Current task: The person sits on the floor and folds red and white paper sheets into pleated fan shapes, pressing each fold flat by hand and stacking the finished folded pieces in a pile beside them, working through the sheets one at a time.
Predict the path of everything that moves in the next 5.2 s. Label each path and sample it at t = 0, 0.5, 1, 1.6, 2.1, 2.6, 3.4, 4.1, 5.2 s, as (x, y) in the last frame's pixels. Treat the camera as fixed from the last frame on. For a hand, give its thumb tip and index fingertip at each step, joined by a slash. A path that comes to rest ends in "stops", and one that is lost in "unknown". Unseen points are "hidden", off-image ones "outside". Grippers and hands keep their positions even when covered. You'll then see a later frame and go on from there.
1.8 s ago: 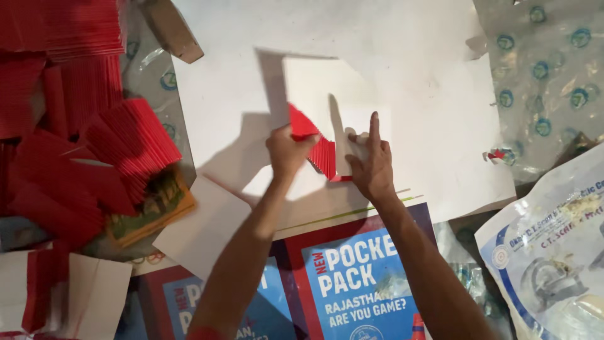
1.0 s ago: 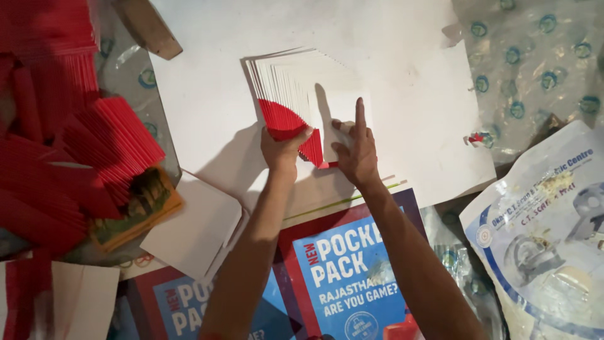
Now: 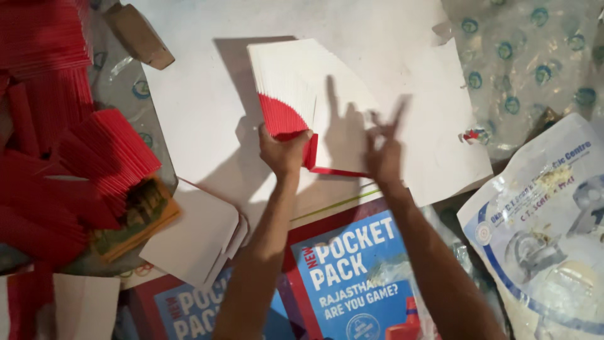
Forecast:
fanned stack of red and white sheets: (310, 109) (328, 59) (319, 91) (327, 131) stops
left hand: (315, 126)/(282, 113) outside (297, 43)/(297, 32) (260, 271)/(253, 261) outside outside outside outside outside
right hand: (371, 124)/(395, 92) (439, 37)/(484, 38) (457, 113)/(495, 111) (432, 154)/(479, 139) outside outside outside outside outside

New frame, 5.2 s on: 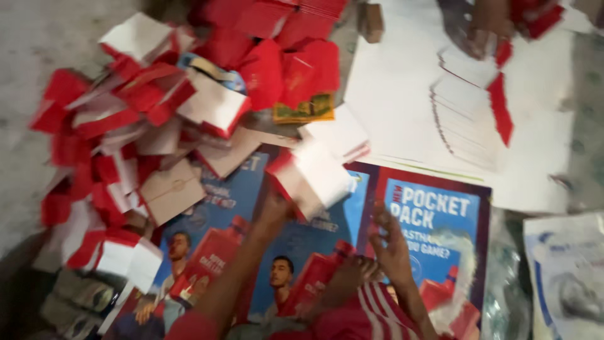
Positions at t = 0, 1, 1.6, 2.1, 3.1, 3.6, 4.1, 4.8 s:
stack of white sheets with red flaps: (310, 178) (370, 272) (438, 312) (421, 270) (385, 291) (385, 282) (383, 298) (392, 286)
left hand: (299, 191)/(298, 192) (371, 281)/(378, 265) (377, 275)/(379, 281) (272, 232)/(268, 203) (378, 289)/(384, 269) (382, 271)/(381, 264) (382, 297)/(387, 279) (391, 270)/(384, 264)
right hand: (369, 232)/(381, 208) (370, 278)/(388, 261) (473, 314)/(466, 297) (420, 280)/(435, 273) (391, 302)/(405, 300) (380, 286)/(395, 269) (396, 298)/(405, 306) (413, 293)/(420, 294)

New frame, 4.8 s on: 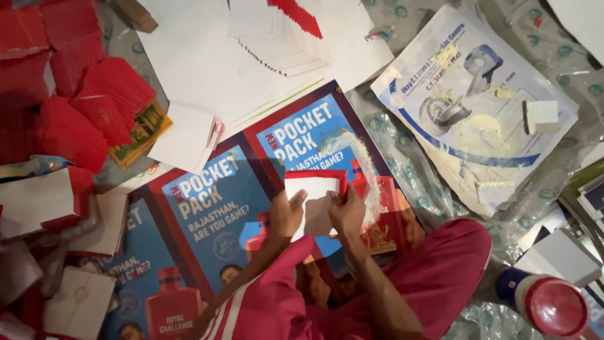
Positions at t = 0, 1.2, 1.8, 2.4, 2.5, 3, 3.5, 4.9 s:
stack of white sheets with red flaps: (316, 200) (319, 203) (303, 199) (296, 194) (293, 193) (310, 197) (305, 199) (308, 202)
left hand: (302, 190)/(298, 190) (304, 192)/(296, 195) (289, 185)/(292, 174) (275, 183)/(281, 171) (274, 183)/(281, 171) (311, 184)/(297, 163) (308, 189)/(299, 168) (290, 183)/(287, 178)
right hand: (334, 191)/(341, 187) (332, 189)/(343, 183) (311, 191)/(328, 177) (299, 192)/(321, 173) (298, 190)/(320, 172) (313, 184)/(322, 164) (313, 189)/(326, 178) (328, 210)/(331, 210)

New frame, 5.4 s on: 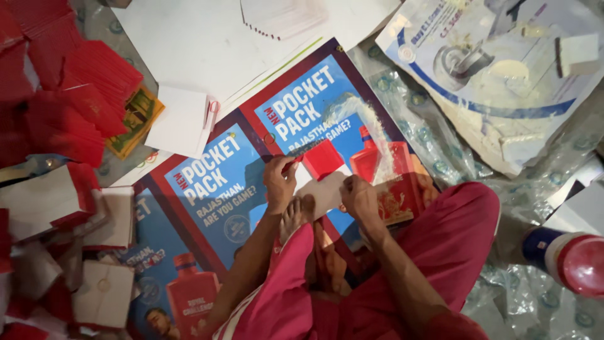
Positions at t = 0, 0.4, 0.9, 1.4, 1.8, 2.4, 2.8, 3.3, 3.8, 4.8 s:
left hand: (297, 162)/(292, 158) (297, 159)/(294, 155) (296, 159)/(293, 154) (291, 160)/(292, 156) (290, 160)/(291, 156) (290, 161)/(290, 157) (290, 161)/(291, 157) (290, 173)/(289, 159) (286, 178)/(274, 173) (316, 161)/(306, 147)
right hand: (341, 186)/(345, 182) (335, 191)/(339, 196) (334, 188)/(340, 194) (341, 201)/(343, 191) (332, 193)/(338, 198) (337, 198)/(344, 196) (328, 200)/(333, 211) (324, 195)/(338, 194) (324, 196)/(338, 193) (346, 188)/(350, 189)

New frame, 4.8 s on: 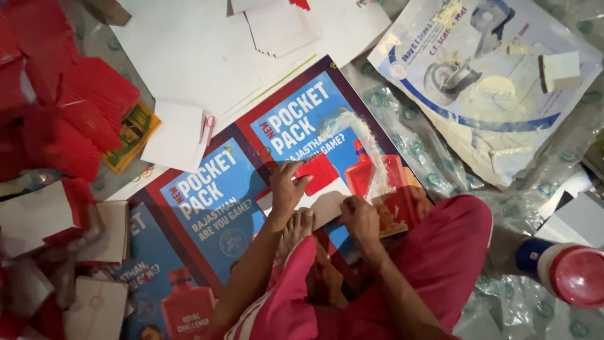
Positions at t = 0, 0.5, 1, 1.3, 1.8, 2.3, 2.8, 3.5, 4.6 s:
left hand: (312, 176)/(302, 162) (312, 176)/(301, 162) (312, 176)/(302, 162) (311, 175)/(302, 161) (311, 176)/(301, 163) (309, 193)/(297, 170) (306, 191)/(297, 175) (298, 186)/(290, 171) (302, 200)/(292, 171)
right hand: (342, 203)/(346, 203) (343, 200)/(348, 198) (340, 201)/(349, 204) (340, 214)/(349, 186) (336, 195)/(347, 200) (359, 196)/(358, 188) (349, 206)/(367, 190) (331, 190)/(332, 175) (323, 182)/(335, 166)

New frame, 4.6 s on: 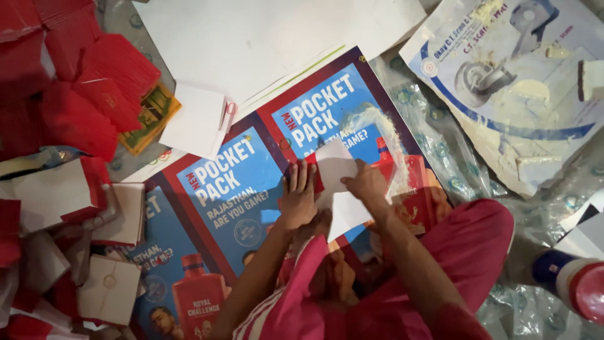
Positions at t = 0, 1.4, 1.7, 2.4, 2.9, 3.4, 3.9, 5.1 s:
left hand: (319, 196)/(311, 166) (322, 194)/(323, 164) (333, 191)/(323, 162) stops
right hand: (342, 179)/(355, 163) (347, 179)/(360, 161) (344, 181)/(360, 169) (355, 195)/(366, 189) (348, 197)/(361, 200) (367, 201)/(365, 196) (346, 207)/(352, 208) (356, 202)/(362, 208)

